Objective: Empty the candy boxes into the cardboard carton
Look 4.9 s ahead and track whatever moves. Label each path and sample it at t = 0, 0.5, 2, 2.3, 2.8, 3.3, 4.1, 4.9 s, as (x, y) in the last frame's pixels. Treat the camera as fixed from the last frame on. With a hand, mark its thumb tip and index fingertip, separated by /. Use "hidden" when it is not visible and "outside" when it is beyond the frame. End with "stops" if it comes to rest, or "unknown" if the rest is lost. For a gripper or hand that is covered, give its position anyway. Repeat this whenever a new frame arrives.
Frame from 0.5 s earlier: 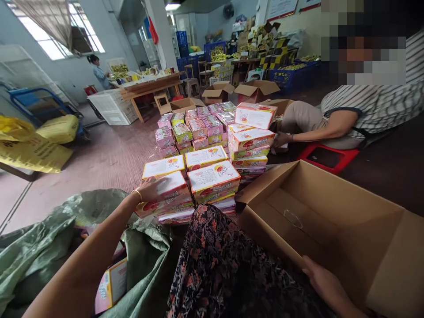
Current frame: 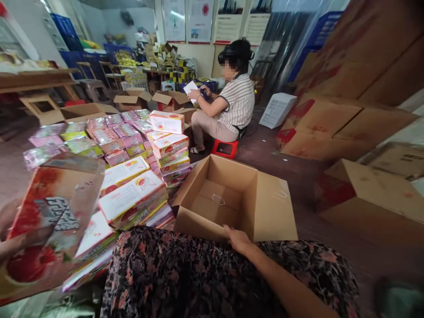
orange grapefruit candy box: (86, 247) (128, 220) (230, 188) (230, 184) (226, 193) (228, 184) (227, 186) (226, 170)
right hand: (231, 242)/(222, 229) (246, 237)/(237, 233) (247, 186)/(245, 177) (249, 183)/(246, 176) (239, 192)/(236, 186) (242, 189)/(239, 184) (245, 185)/(242, 180) (253, 183)/(247, 177)

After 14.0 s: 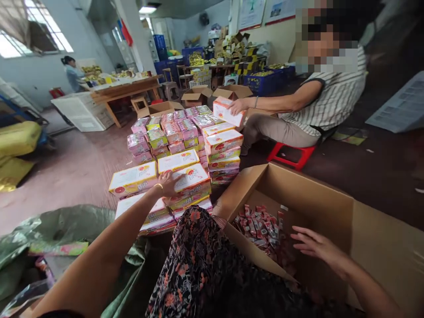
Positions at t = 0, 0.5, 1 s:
orange grapefruit candy box: (189, 185) (278, 180) (300, 196)
left hand: (181, 196)/(184, 174) (264, 189)/(256, 166) (297, 198)/(287, 184)
right hand: (295, 233)/(291, 228) (292, 206)/(282, 192) (301, 202)/(306, 200)

